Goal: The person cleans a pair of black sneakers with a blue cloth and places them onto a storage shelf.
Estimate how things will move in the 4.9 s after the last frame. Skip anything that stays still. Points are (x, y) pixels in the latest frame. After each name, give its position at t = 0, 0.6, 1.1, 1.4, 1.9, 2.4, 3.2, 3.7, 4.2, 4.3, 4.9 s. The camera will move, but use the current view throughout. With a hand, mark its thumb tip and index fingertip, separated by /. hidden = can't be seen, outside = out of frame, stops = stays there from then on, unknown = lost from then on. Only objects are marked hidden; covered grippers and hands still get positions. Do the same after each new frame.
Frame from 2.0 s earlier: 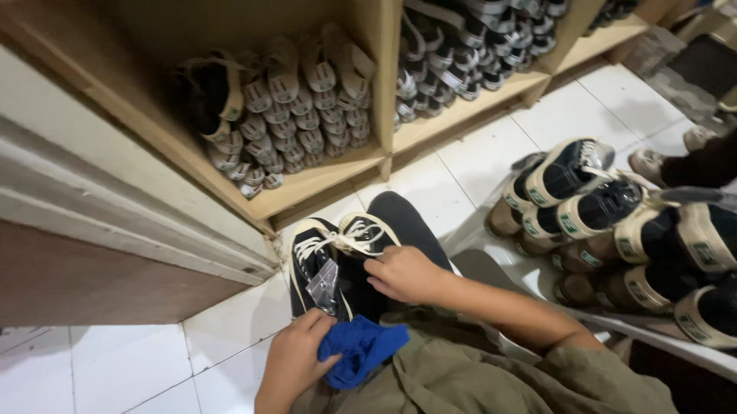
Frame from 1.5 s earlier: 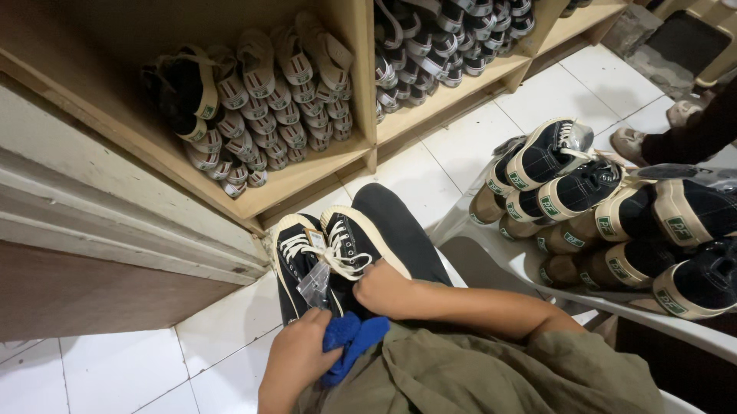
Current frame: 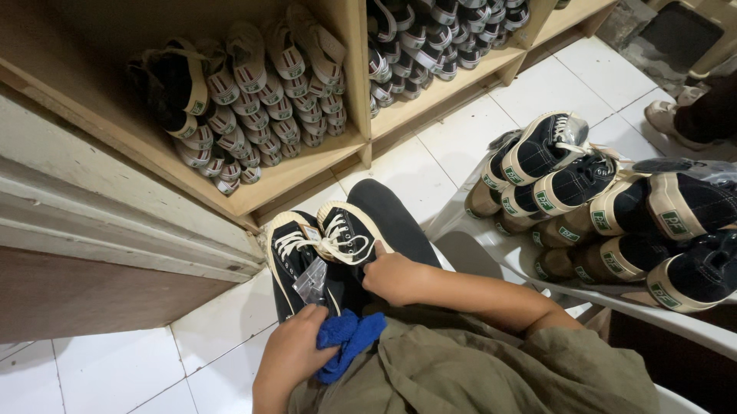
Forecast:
blue cloth: (349, 340) (349, 342) (350, 340) (354, 311) (362, 307) (374, 310) (372, 301) (340, 285) (278, 177) (271, 148) (252, 90)
pair of black sneakers with cream soles: (328, 255) (329, 257) (327, 256) (317, 233) (323, 233) (324, 237) (324, 248) (311, 235) (251, 110) (241, 83) (219, 28)
left hand: (336, 356)/(327, 336) (337, 355)/(326, 337) (330, 359)/(324, 333) (338, 328)/(333, 294) (348, 316)/(350, 264) (367, 314)/(362, 263) (373, 303)/(345, 286) (339, 289)/(319, 262) (285, 186)/(263, 151) (276, 155)/(256, 123) (258, 73)/(230, 45)
right hand: (392, 292)/(380, 293) (392, 295)/(377, 293) (389, 303)/(376, 293) (377, 289)/(364, 283) (377, 288)/(365, 272) (380, 287)/(370, 275) (366, 225)/(368, 229) (381, 224)/(382, 227) (355, 225)/(360, 205) stops

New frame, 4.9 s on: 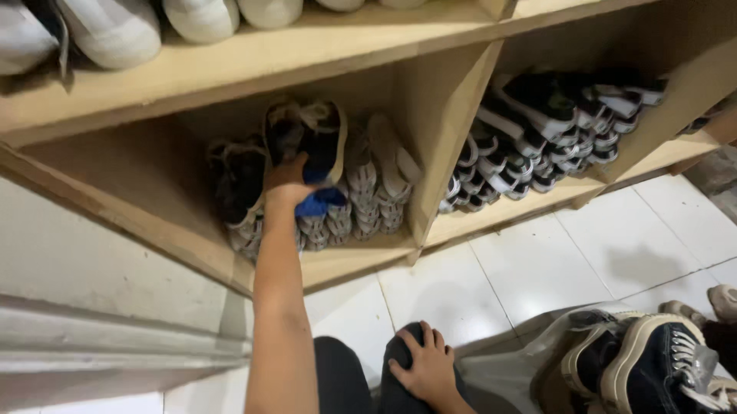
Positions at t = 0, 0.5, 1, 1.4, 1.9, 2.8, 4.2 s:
blue cloth: (320, 201) (332, 198) (334, 203) (325, 200) (378, 187) (387, 217) (355, 201)
pair of black sneakers with cream soles: (305, 140) (305, 141) (308, 144) (307, 140) (366, 120) (370, 132) (367, 133)
left hand: (331, 187)/(311, 155) (323, 181)/(317, 153) (336, 185)/(326, 157) (333, 177)/(313, 156) (384, 165)/(371, 135) (380, 178)/(383, 178) (374, 178)/(342, 146)
right hand: (393, 369)/(400, 339) (393, 370)/(399, 342) (394, 369)/(399, 342) (396, 363)/(400, 341) (394, 362)/(398, 340) (394, 360)/(397, 338) (369, 196)/(377, 155)

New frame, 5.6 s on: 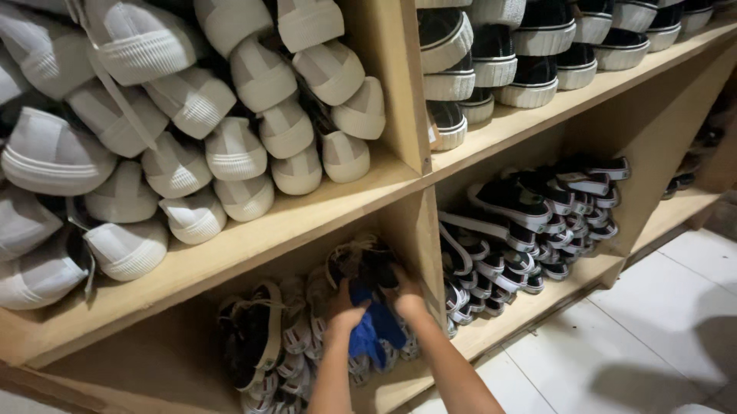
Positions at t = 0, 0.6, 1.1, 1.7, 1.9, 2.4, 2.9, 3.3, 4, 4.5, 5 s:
blue cloth: (372, 331) (372, 332) (383, 367) outside outside outside outside outside outside outside outside
pair of black sneakers with cream soles: (364, 269) (364, 267) (377, 291) stops
left hand: (375, 302)/(353, 279) (378, 302)/(351, 281) (378, 350)/(353, 334) outside outside outside outside outside outside outside outside
right hand: (378, 284)/(386, 258) (379, 301)/(401, 258) outside outside outside outside outside outside outside outside outside

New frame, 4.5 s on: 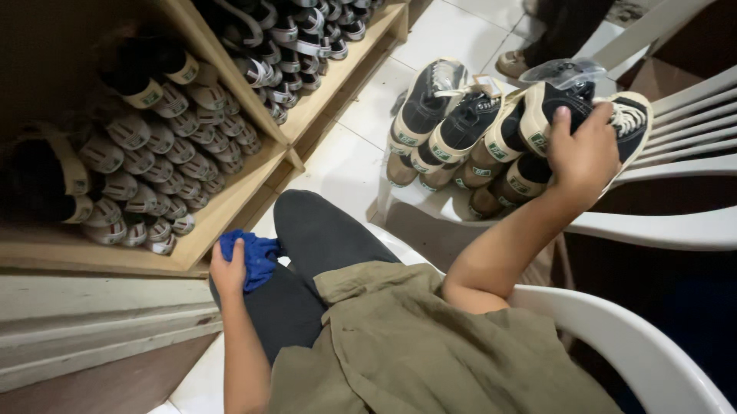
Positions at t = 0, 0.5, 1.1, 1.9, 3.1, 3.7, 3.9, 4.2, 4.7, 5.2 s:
blue cloth: (251, 258) (250, 259) (255, 256) (253, 254) hidden outside outside (218, 382) outside (212, 329)
pair of black sneakers with cream soles: (583, 129) (583, 129) (589, 129) (605, 121) (612, 70) (224, 287) (224, 327) (226, 307) (225, 303) (240, 285)
right hand: (564, 111)/(597, 113) (538, 123)/(583, 116) (611, 87)/(591, 102) (612, 99)/(601, 115) (597, 125)/(587, 198) (275, 265)/(309, 284) (265, 319)/(296, 317) (269, 325)/(291, 317) (272, 318)/(270, 301) (276, 297)/(278, 297)

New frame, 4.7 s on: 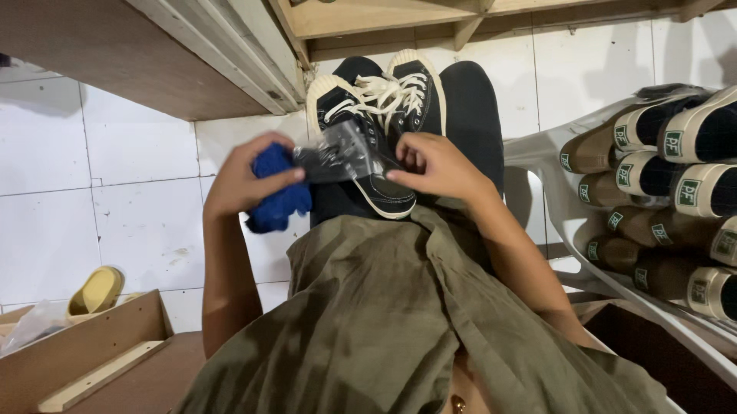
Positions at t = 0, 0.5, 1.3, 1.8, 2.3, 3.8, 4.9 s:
blue cloth: (276, 190) (342, 137) (336, 148) (338, 142) (342, 142) (348, 155) (355, 119)
pair of black sneakers with cream soles: (378, 130) (396, 125) (387, 130) (390, 128) (396, 128) (431, 128) (433, 140)
left hand: (307, 184)/(300, 154) (392, 200)/(390, 177) (377, 220)/(388, 197) (405, 202)/(380, 172) (384, 220)/(395, 205) (398, 225)/(407, 198) (387, 166)/(387, 146)
right hand: (392, 179)/(401, 163) (404, 163)/(404, 164) (399, 195)/(400, 175) (399, 190)/(414, 170) (409, 206)/(408, 177) (430, 221)/(423, 187) (414, 209)/(420, 191)

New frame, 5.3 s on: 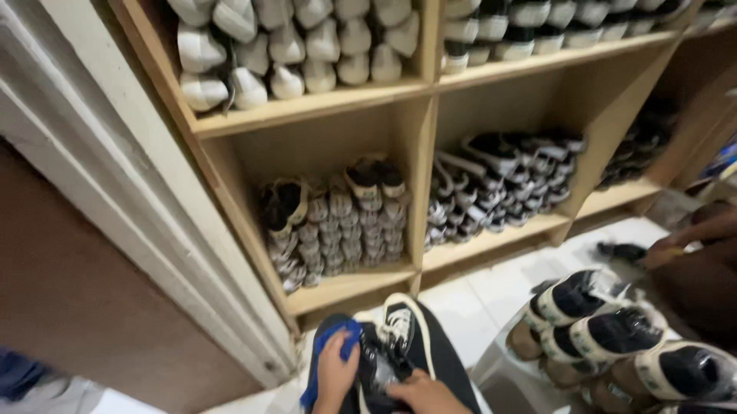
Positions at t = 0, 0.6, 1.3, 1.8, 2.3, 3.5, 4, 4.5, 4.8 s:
blue cloth: (332, 354) (344, 340) (342, 319) (352, 340) (379, 328) (372, 305) (367, 324) (366, 309) (350, 341)
left hand: (360, 352)/(358, 340) (356, 343)/(360, 327) (369, 319)/(374, 304) (375, 331)/(374, 332) (382, 351)/(386, 349) (374, 331)/(376, 328) (375, 355)/(380, 360) (370, 330)/(369, 310) (359, 351)/(353, 340)
right hand: outside/(391, 403) (392, 409)/(386, 397) outside/(396, 408) outside outside outside outside outside outside

